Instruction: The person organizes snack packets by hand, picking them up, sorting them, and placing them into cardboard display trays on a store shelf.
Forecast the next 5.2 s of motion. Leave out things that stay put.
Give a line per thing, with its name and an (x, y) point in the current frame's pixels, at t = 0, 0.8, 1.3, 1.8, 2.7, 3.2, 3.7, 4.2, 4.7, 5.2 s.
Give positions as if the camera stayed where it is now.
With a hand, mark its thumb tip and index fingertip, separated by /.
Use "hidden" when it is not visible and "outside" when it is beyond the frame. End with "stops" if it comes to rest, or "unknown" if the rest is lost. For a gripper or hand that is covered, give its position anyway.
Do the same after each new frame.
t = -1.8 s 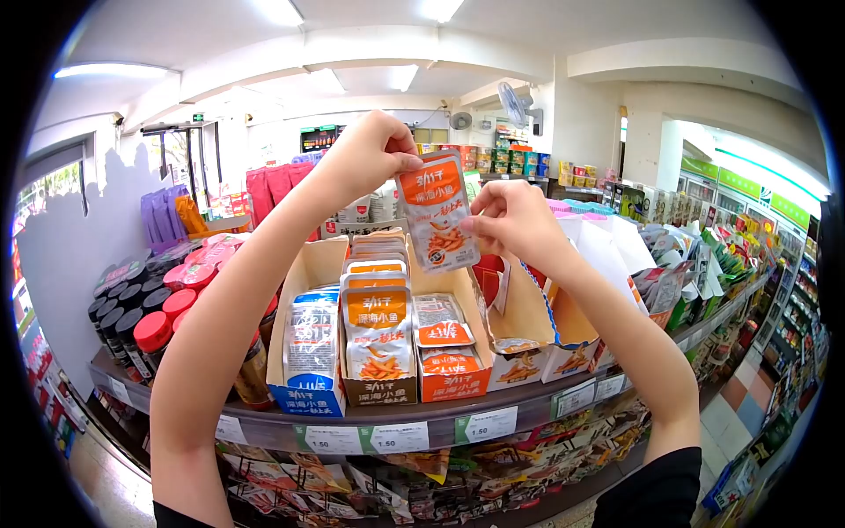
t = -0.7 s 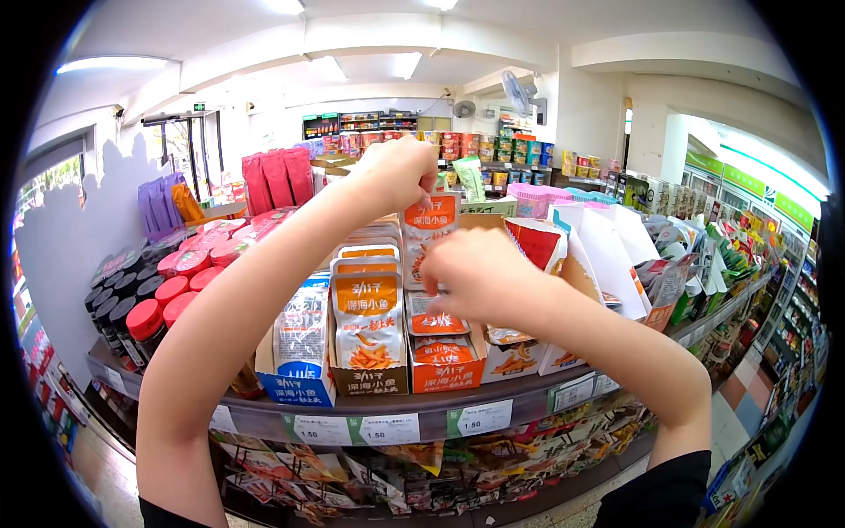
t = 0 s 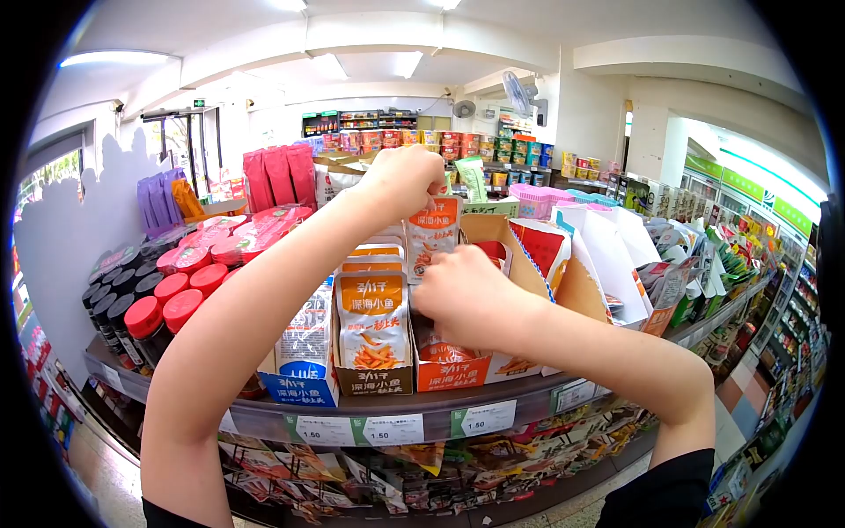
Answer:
orange and white snack packet: (439, 294) (440, 271) (435, 264) (435, 264) (430, 284) (433, 281) (434, 272) (430, 260) (448, 227) (445, 252)
left hand: (423, 203)/(427, 193) (422, 223)/(425, 215) (416, 220)/(423, 211) (411, 224)/(423, 217) (428, 231)/(425, 225) (426, 226)/(424, 219) (432, 242)/(419, 238) (433, 225)/(415, 226) (445, 196)/(420, 224) (421, 203)/(416, 210)
right hand: (448, 315)/(444, 310) (447, 239)/(436, 233) (449, 238)/(439, 226) (451, 244)/(441, 227) (477, 260)/(461, 258) (478, 259)/(460, 255) (472, 257)/(455, 242) (452, 239)/(456, 220) (508, 247)/(510, 243) (480, 243)/(483, 223)

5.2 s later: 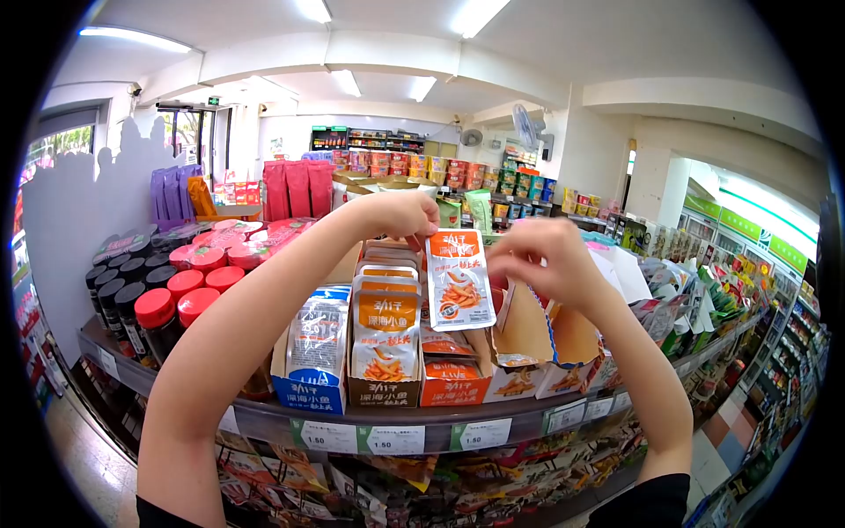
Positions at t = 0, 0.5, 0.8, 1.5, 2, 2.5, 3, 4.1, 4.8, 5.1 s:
orange and white snack packet: (446, 345) (446, 345) (446, 345) (446, 345) (446, 345) (446, 345) hidden (445, 282) (447, 285) (449, 290)
left hand: (437, 231)/(431, 237) (448, 200)/(436, 228) (447, 164)/(433, 225) (460, 184)/(433, 236) (461, 325)/(443, 309) (436, 364)/(432, 341) (445, 357)/(438, 346) (444, 223)/(456, 202) (457, 248)/(470, 230) (459, 258)/(464, 244)
right hand: (492, 273)/(496, 255) (473, 219)/(476, 219) (485, 228)/(489, 225) (473, 252)/(470, 251) (468, 259)/(470, 251) (468, 260)/(470, 250) (469, 260)/(471, 251) (470, 261)/(469, 253) (478, 248)/(473, 244) (470, 254)/(467, 248)

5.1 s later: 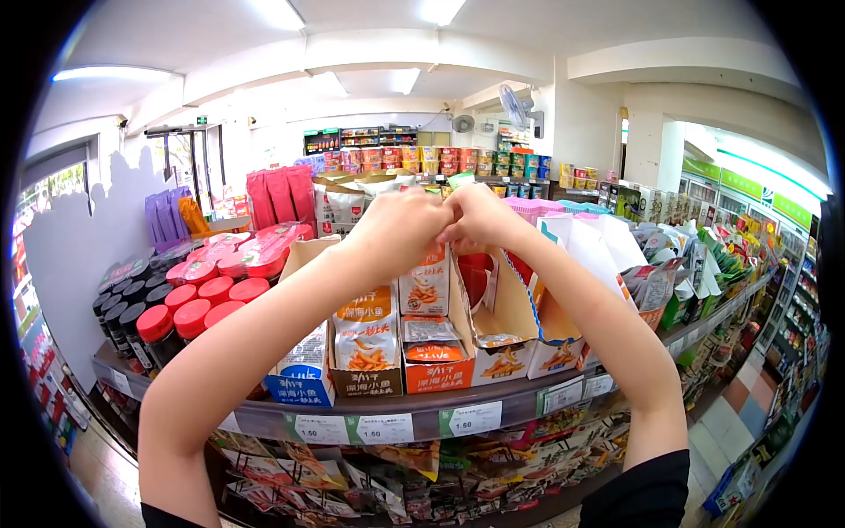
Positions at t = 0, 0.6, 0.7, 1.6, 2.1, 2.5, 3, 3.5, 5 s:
orange and white snack packet: (425, 276) (428, 254) (427, 257) (420, 284) (420, 284) (420, 284) (420, 284) hidden hidden
orange and white snack packet: (429, 330) (430, 322) (434, 287) (405, 224) (409, 219) (415, 215) (437, 225) (430, 241) (421, 269)
left hand: (432, 242)/(434, 228) (423, 316)/(414, 314) (423, 290)/(419, 292) (381, 185)/(371, 190) (381, 182)/(377, 196) (413, 170)/(394, 196) (410, 163)/(398, 228) (411, 173)/(402, 227) (434, 363)/(425, 340)
right hand: (446, 237)/(443, 232) (444, 239)/(441, 231) (447, 239)/(441, 231) (446, 232)/(442, 223) (447, 243)/(453, 238) (448, 195)/(447, 188) (446, 191)/(439, 172) (424, 204)/(418, 193) (431, 245)/(424, 234)

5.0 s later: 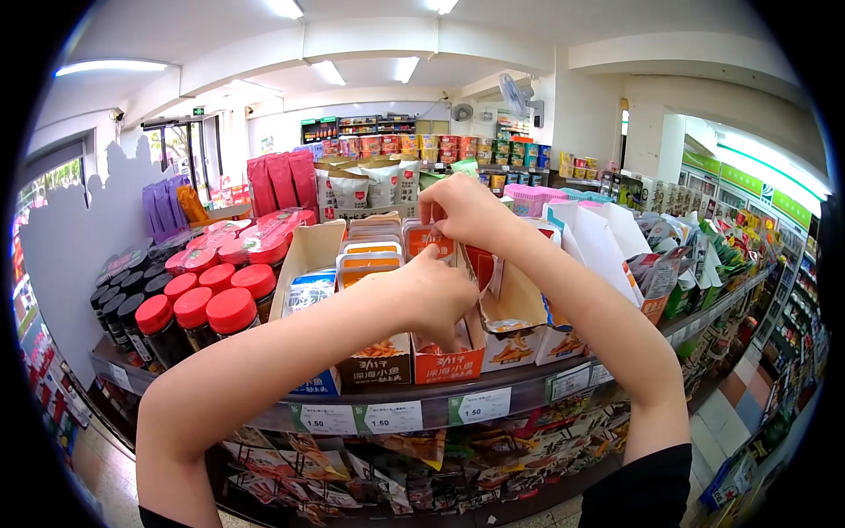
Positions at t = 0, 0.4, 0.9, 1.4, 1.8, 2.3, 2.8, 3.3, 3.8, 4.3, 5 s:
orange and white snack packet: (442, 338) (448, 335) (442, 315) (433, 262) (425, 254) (430, 258) (430, 250) (431, 250) (431, 237) hidden hidden
orange and white snack packet: hidden hidden hidden (442, 329) (442, 329) (442, 329) (442, 329) (452, 331) (451, 312) (434, 269) (419, 217)
left hand: (442, 349)/(434, 326) (443, 358)/(437, 322) (446, 306)/(432, 299) (431, 217)/(414, 218) (405, 204)/(406, 182) (422, 211)/(434, 192) (438, 348)/(435, 323) (434, 349)/(438, 318) (447, 318)/(440, 311) (427, 232)/(427, 227) (403, 170)/(398, 177)
right hand: (438, 230)/(431, 219) (439, 226)/(431, 218) (441, 226)/(433, 217) (440, 216)/(435, 214) (436, 199)/(434, 209) (444, 222)/(442, 216) (451, 230)/(451, 225) (451, 230)/(453, 226) (453, 232)/(455, 226) (454, 226)/(448, 218) (446, 207)/(460, 223)

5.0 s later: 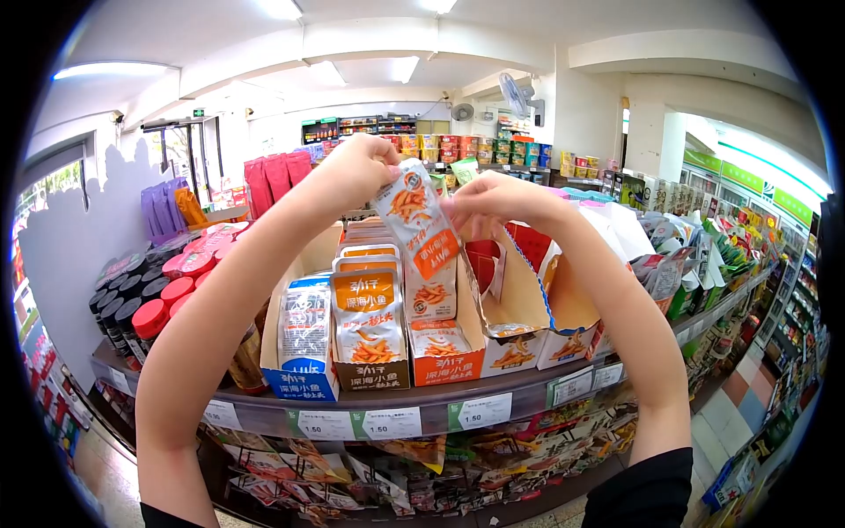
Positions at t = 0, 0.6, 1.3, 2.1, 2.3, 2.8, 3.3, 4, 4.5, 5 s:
orange and white snack packet: (416, 219) (435, 207) (431, 242) (434, 252) (433, 254) (434, 256) (434, 258) hidden hidden hidden
orange and white snack packet: (440, 341) (440, 341) (440, 341) (440, 341) (440, 341) (452, 342) (452, 344) (446, 300) (429, 259) (460, 227)
left hand: (400, 171)/(395, 178) (429, 151)/(412, 208) (446, 334)/(437, 320) (440, 356)/(468, 345) (447, 361)/(444, 338) (440, 361)/(447, 343) (433, 355)/(446, 336) (425, 286)/(430, 278) (411, 211)/(406, 201) (441, 257)/(448, 252)
right hand: (445, 209)/(459, 224) (468, 166)/(469, 161) (425, 221)/(416, 216) (427, 239)/(420, 232) (425, 242)/(420, 233) (427, 244)/(422, 236) (426, 244)/(422, 234) (434, 237)/(430, 228) (430, 233)/(423, 218) (431, 181)/(454, 235)

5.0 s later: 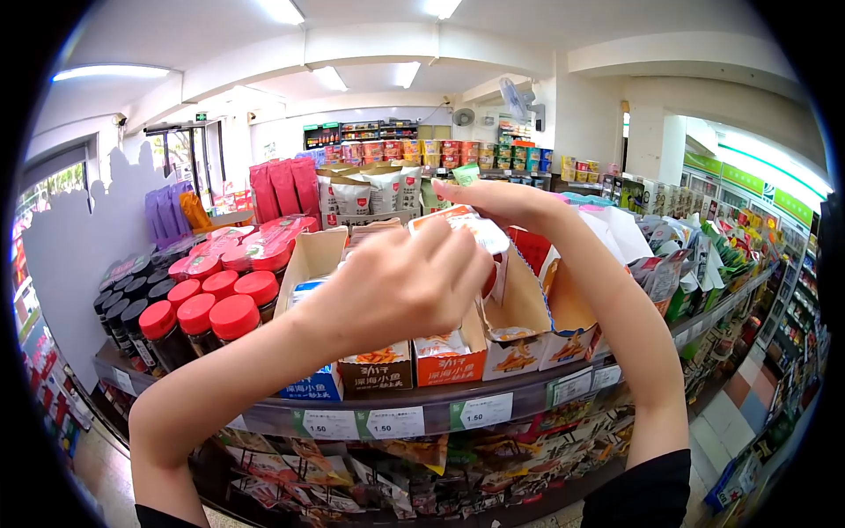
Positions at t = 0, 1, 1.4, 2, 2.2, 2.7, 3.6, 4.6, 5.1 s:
orange and white snack packet: (462, 231) (431, 266) (432, 263) (430, 262) hidden hidden (423, 233) (426, 281) hidden
orange and white snack packet: (442, 345) (442, 345) (442, 345) (456, 343) (455, 343) (457, 337) (449, 291) (439, 218) (431, 269)
left hand: (444, 260)/(450, 255) (441, 354)/(440, 338) (444, 361)/(439, 345) (448, 357)/(455, 346) (445, 355)/(450, 341) (451, 356)/(459, 345) (451, 299)/(441, 295) (413, 166)/(417, 165) (395, 194)/(422, 189)
right hand: (434, 187)/(456, 239) (442, 250)/(448, 239) stops

